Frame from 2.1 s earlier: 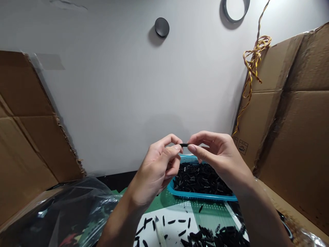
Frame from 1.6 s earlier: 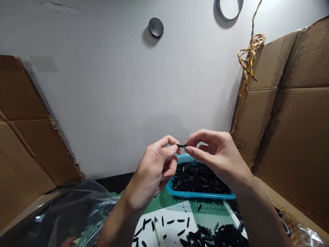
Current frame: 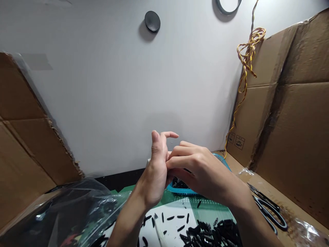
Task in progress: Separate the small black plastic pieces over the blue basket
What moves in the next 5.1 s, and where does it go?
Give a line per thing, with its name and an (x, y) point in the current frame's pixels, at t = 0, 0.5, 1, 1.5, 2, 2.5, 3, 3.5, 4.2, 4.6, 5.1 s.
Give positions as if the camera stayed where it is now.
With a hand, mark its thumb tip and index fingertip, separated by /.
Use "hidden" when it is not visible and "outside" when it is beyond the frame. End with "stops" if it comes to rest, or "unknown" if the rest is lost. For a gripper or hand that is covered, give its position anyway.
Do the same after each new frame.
small black plastic piece: hidden (180, 147) (182, 140) (178, 142) (177, 143) (183, 141) hidden hidden hidden hidden hidden
small black plastic piece: hidden hidden hidden hidden hidden hidden hidden (142, 179) (176, 143) (174, 141) (177, 142)
handful of small black plastic pieces: (163, 169) (166, 168) hidden hidden hidden (157, 168) (139, 169) (135, 172) hidden hidden hidden
left hand: (159, 128)/(180, 137) (176, 134)/(182, 145) (181, 140)/(182, 153) (178, 136)/(176, 155) (173, 134)/(177, 155) (164, 130)/(173, 142) (129, 135)/(134, 135) (132, 140)/(130, 139) (171, 134)/(167, 163) (170, 133)/(163, 159) (175, 135)/(169, 162)
right hand: (168, 169)/(169, 182) (182, 149)/(183, 150) (183, 141)/(179, 132) (179, 147)/(176, 142) (179, 145)/(177, 152) (185, 141)/(188, 148) (143, 184)/(143, 180) (150, 176)/(148, 183) (175, 146)/(180, 149) (175, 147)/(179, 149) (176, 152)/(179, 149)

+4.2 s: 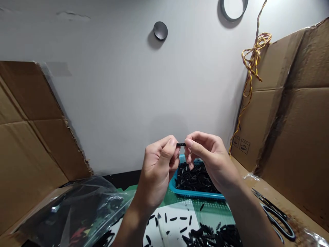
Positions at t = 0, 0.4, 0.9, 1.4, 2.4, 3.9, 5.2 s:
small black plastic piece: hidden hidden hidden hidden hidden (171, 160) (181, 145)
left hand: (177, 136)/(172, 162) (176, 135)/(168, 159) (180, 137)/(174, 162) (176, 136)/(172, 161) (175, 136)/(172, 160) (168, 137)/(175, 155) (182, 137)/(172, 162)
right hand: (180, 147)/(185, 150) (180, 148)/(184, 150) (181, 153)/(184, 151) (183, 147)/(180, 140) (183, 146)/(181, 145) (175, 154)/(173, 157) (183, 144)/(185, 153)

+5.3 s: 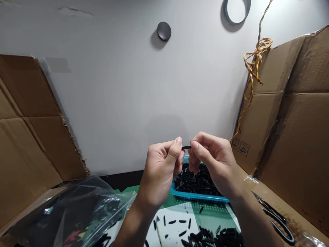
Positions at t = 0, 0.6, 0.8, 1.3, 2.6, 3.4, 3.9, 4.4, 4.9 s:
small black plastic piece: (187, 148) (195, 142) (193, 147) hidden hidden hidden hidden hidden hidden
handful of small black plastic pieces: hidden (162, 176) (162, 178) (155, 175) hidden (167, 187) hidden hidden hidden
left hand: (186, 138)/(178, 167) (168, 134)/(173, 157) (171, 136)/(174, 155) (154, 142)/(148, 151) (161, 154)/(150, 161) (182, 141)/(186, 154) (181, 139)/(181, 158) (182, 139)/(181, 159) (183, 137)/(182, 156)
right hand: (188, 144)/(193, 160) (196, 138)/(203, 154) (194, 144)/(200, 160) (187, 151)/(184, 150) (160, 173)/(150, 181) (189, 140)/(191, 138) (191, 141)/(194, 136) (190, 141)/(191, 140) (192, 141)/(195, 137)

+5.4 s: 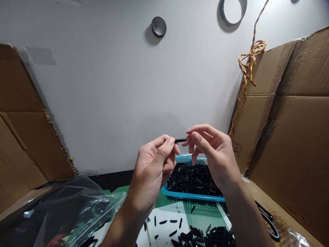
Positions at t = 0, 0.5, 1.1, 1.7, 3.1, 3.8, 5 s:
small black plastic piece: (180, 140) (183, 142) (179, 147) (190, 151) hidden hidden hidden
handful of small black plastic pieces: hidden hidden hidden (143, 181) hidden hidden (158, 171)
left hand: (175, 136)/(178, 155) (174, 139)/(177, 156) (176, 138)/(171, 159) (143, 138)/(143, 148) (174, 143)/(177, 161) (174, 141)/(167, 165) (148, 146)/(139, 157)
right hand: (190, 135)/(188, 138) (186, 145)/(183, 145) (180, 154)/(177, 149) (190, 145)/(188, 135) (184, 147)/(182, 147) (184, 149)/(183, 156) (175, 153)/(178, 160)

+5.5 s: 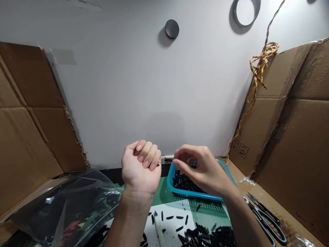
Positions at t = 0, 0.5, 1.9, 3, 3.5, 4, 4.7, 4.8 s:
small black plastic piece: hidden (188, 141) (196, 142) (193, 141) (189, 140) (189, 141) (193, 141) (197, 138)
left hand: (145, 142)/(137, 153) (182, 137)/(185, 151) (194, 139)/(188, 158) (191, 136)/(186, 156) (186, 135)/(182, 155) (186, 136)/(180, 157) (183, 137)/(183, 156) (177, 135)/(177, 152)
right hand: (174, 162)/(175, 167) (189, 145)/(192, 148) (197, 141)/(200, 147) (192, 144)/(196, 151) (195, 143)/(192, 139) (191, 147)/(190, 144) (196, 142)/(196, 152) (198, 139)/(198, 150)

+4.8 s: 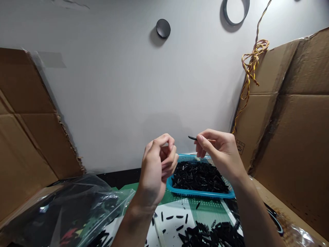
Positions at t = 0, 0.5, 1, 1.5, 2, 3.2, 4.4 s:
small black plastic piece: hidden hidden (164, 167) (160, 169) (182, 148) (188, 149) (186, 143)
left hand: (172, 135)/(172, 153) (154, 140)/(147, 150) (149, 148)/(140, 159) (144, 148)/(135, 162) (170, 138)/(169, 156) (183, 137)/(184, 177) (180, 137)/(184, 165)
right hand: (194, 138)/(194, 149) (181, 160)/(180, 161) (165, 170)/(164, 174) (166, 172)/(165, 176) (189, 153)/(189, 156) (191, 154)/(188, 153) (194, 145)/(190, 145)

